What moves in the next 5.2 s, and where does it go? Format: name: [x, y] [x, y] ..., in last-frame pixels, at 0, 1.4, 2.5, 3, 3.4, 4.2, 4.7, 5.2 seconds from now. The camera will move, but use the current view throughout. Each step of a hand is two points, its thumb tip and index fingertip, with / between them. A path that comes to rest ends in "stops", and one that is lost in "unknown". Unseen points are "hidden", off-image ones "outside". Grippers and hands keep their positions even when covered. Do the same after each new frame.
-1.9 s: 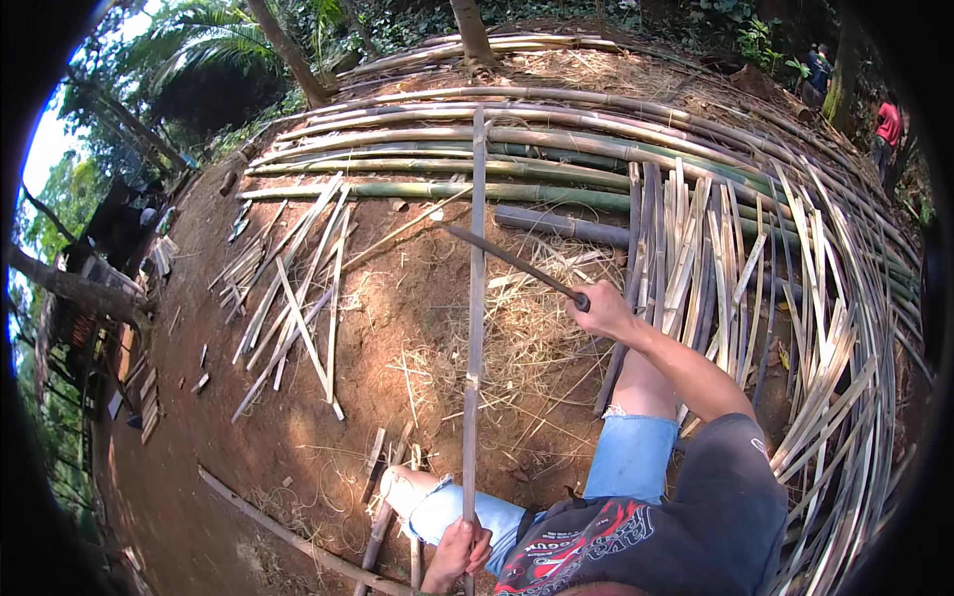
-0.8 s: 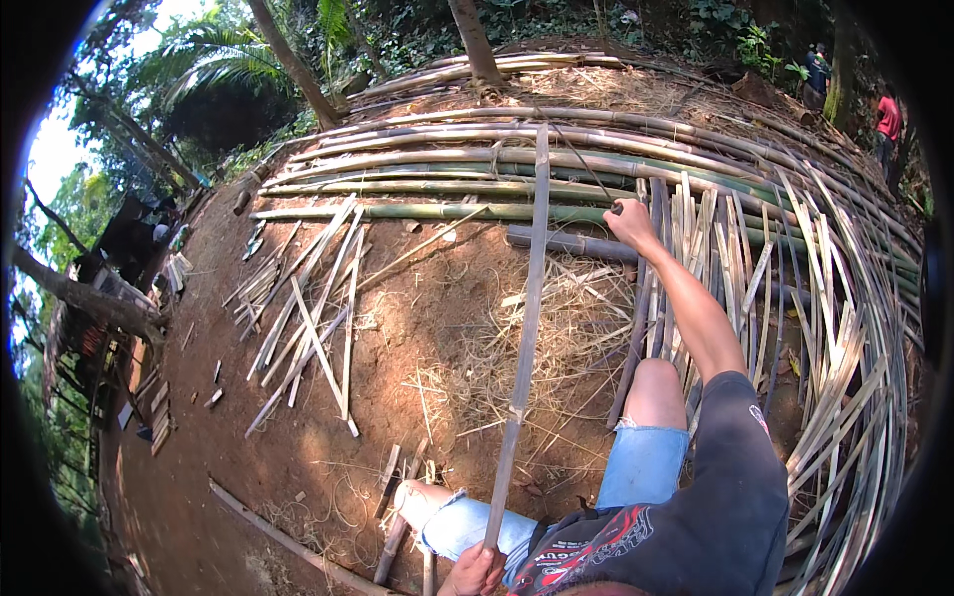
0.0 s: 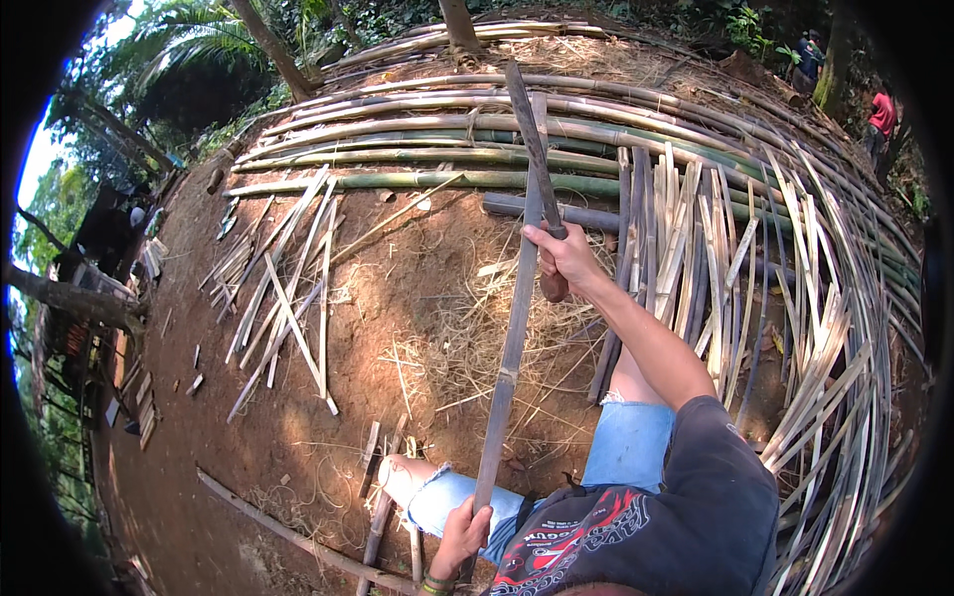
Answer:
machete: [537, 161] [485, 227] [487, 206] [444, 308] [470, 299] [543, 334] [581, 360] [571, 386]
long gray bamboo strip: [516, 320] [480, 297] [322, 288] [253, 255] [218, 273] [275, 321] [296, 335] [312, 300]
left hand: [488, 508]/[488, 515] [461, 417]/[483, 450] [346, 345]/[360, 359] [286, 270]/[297, 286] [246, 280]/[259, 288] [303, 441]/[304, 460] [324, 316]/[298, 310] [547, 406]/[563, 426]
right hand: [529, 229]/[532, 238] [542, 276]/[572, 275] [513, 306]/[514, 307] [483, 405]/[480, 383] [481, 387]/[476, 377] [562, 398]/[568, 382] [587, 420]/[598, 400] [562, 431]/[590, 399]

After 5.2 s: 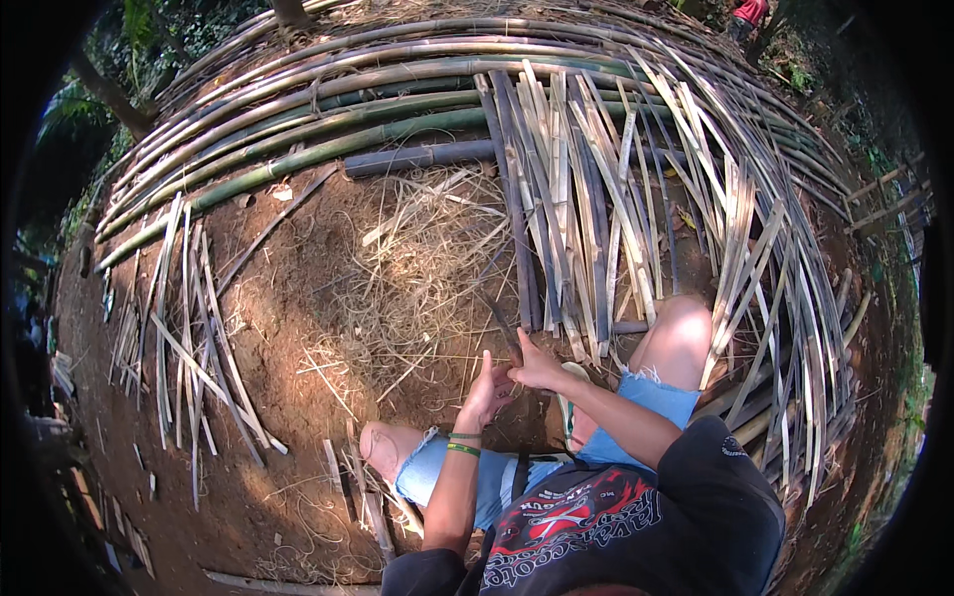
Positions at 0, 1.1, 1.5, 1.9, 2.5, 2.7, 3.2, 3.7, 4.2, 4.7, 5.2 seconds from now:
machete: [502, 323] [491, 336] stops
wide tan bamboo strip: hidden hidden hidden [541, 218] [547, 213] [554, 213] [556, 215] [569, 224] [574, 223] [566, 215] [514, 235]
left hand: [487, 352]/[510, 366] [489, 368]/[492, 381] [485, 366]/[490, 380] [487, 365]/[493, 379] [486, 366]/[490, 380] [486, 366]/[491, 379] [487, 367]/[492, 379] [486, 368]/[490, 380] [479, 366]/[483, 379] [480, 368]/[483, 380] [478, 364]/[482, 368]
right hand: [513, 372]/[526, 329] [589, 333]/[600, 322] [630, 309]/[644, 299] [544, 310]/[570, 300] [535, 310]/[555, 293] [531, 307]/[549, 292] [549, 299]/[556, 295] [577, 296]/[576, 291] [582, 296]/[575, 290] [570, 290]/[562, 282] [526, 365]/[517, 352]

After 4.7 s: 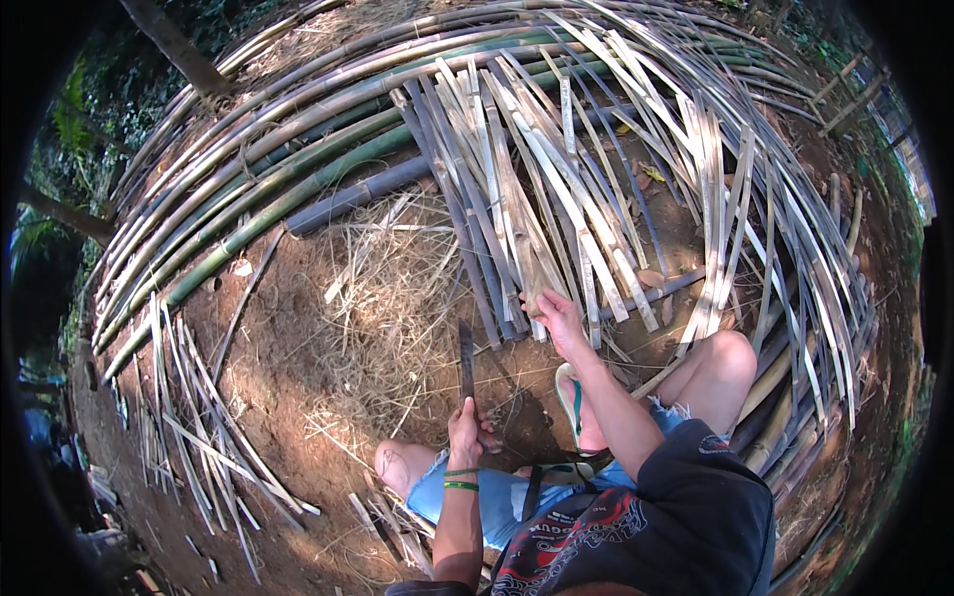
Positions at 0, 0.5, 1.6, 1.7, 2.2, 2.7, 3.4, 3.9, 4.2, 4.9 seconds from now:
machete: [467, 362] [468, 361] [479, 438] [480, 435] [479, 421] [458, 397] [389, 335] [368, 350] [346, 379] [285, 406]
wide tan bamboo strip: [516, 216] [457, 262] [386, 322] [384, 319] [382, 314] [356, 336] [333, 459] [260, 571] outside [229, 547]
left hand: [470, 397]/[476, 408] [465, 396]/[472, 397] [449, 405]/[458, 407] [450, 403]/[458, 405] [449, 393]/[460, 393] [413, 421]/[434, 425] [372, 538]/[370, 546] outside unknown
right hand: [538, 296]/[529, 289] [505, 395]/[494, 382] [466, 395]/[460, 410] [462, 399]/[460, 415] [446, 391]/[444, 408] [461, 383]/[464, 398] [433, 359]/[434, 355] [440, 383]/[438, 375] [423, 396]/[439, 399] [398, 439]/[407, 442]

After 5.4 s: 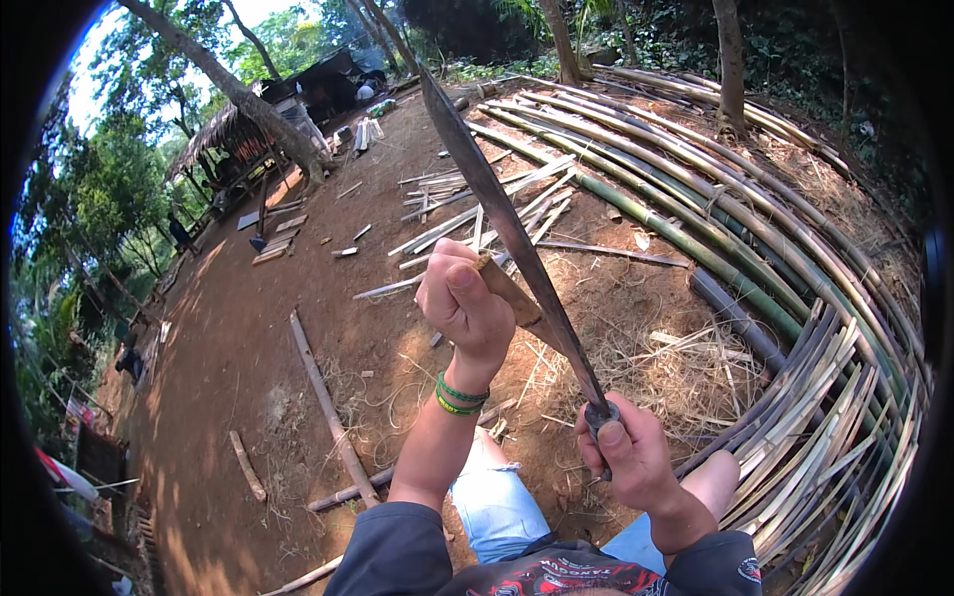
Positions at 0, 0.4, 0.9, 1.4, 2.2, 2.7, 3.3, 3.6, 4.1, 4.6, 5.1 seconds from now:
machete: [519, 246] [539, 233] [559, 256] [534, 270] [563, 325] [476, 333] [555, 341] [550, 343] [577, 360] [585, 383] [586, 383]
wide tan bamboo strip: [534, 317] [548, 316] [559, 310] [548, 321] [522, 320] [524, 332] [538, 331] [534, 332] [544, 337] [525, 327] [470, 308]
left hand: [456, 271]/[475, 282] [479, 257]/[500, 271] [480, 246]/[503, 268] [477, 327]/[503, 311] [457, 337]/[484, 311] [403, 345]/[438, 327] [394, 354]/[437, 325] [391, 357]/[434, 327] [392, 341]/[432, 324] [379, 297]/[420, 294] [346, 257]/[396, 261]
right hand: [602, 427]/[587, 434] [628, 413]/[599, 411] [611, 400]/[582, 413] [596, 414]/[577, 440] [591, 414]/[581, 441] [554, 442]/[558, 457] [574, 425]/[572, 448] [570, 429]/[568, 449] [586, 409]/[583, 433] [592, 413]/[590, 435] [598, 413]/[594, 433]

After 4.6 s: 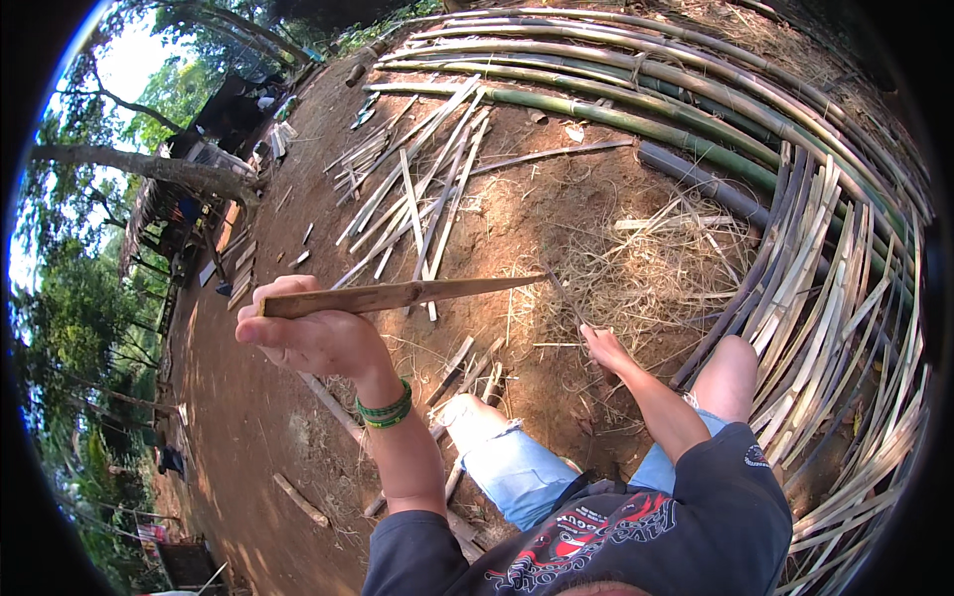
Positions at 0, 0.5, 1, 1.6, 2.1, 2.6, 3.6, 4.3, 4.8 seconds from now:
machete: [566, 298] [566, 298] [556, 295] [542, 296] [545, 305] [564, 305] [549, 308] [544, 306] [567, 312]
wide tan bamboo strip: [417, 292] [364, 289] [350, 301] [320, 350] [338, 347] [336, 339] [327, 345] [329, 336] [342, 338]
left hand: [237, 336]/[293, 304] [227, 295]/[280, 271] [226, 304]/[276, 287] [189, 343]/[240, 338] [211, 347]/[274, 332] [207, 347]/[269, 322] [204, 375]/[269, 339] [201, 361]/[262, 331] [200, 370]/[267, 334]
right hand: [585, 327]/[591, 350] [589, 326]/[592, 348] [580, 331]/[582, 352] [576, 337]/[580, 361] [577, 352]/[582, 376] [593, 346]/[598, 373] [583, 348]/[595, 372] [585, 348]/[594, 377] [598, 347]/[607, 375]

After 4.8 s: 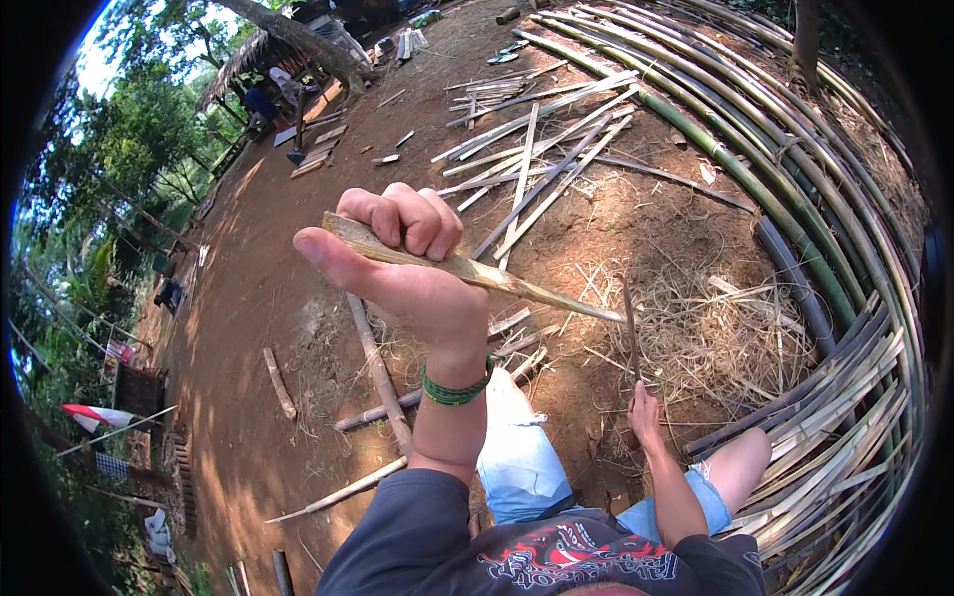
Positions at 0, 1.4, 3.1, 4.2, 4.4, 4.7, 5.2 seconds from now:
machete: [632, 335] [618, 294] [635, 325] [596, 274] [578, 297] [639, 340] [637, 327]
wide tan bamboo strip: [492, 279] [578, 201] [550, 216] [589, 277] [595, 287] [612, 283] [616, 313]
left hand: [281, 243]/[387, 233] [395, 31]/[450, 82] [397, 61]/[450, 105] [298, 176]/[410, 196] [311, 228]/[411, 226] [346, 231]/[427, 230] [433, 379]/[424, 335]
right hand: [644, 381]/[639, 410] [631, 355]/[623, 381] [645, 370]/[640, 393] [616, 363]/[610, 391] [613, 379]/[607, 402] [636, 366]/[625, 399] [644, 371]/[634, 402]

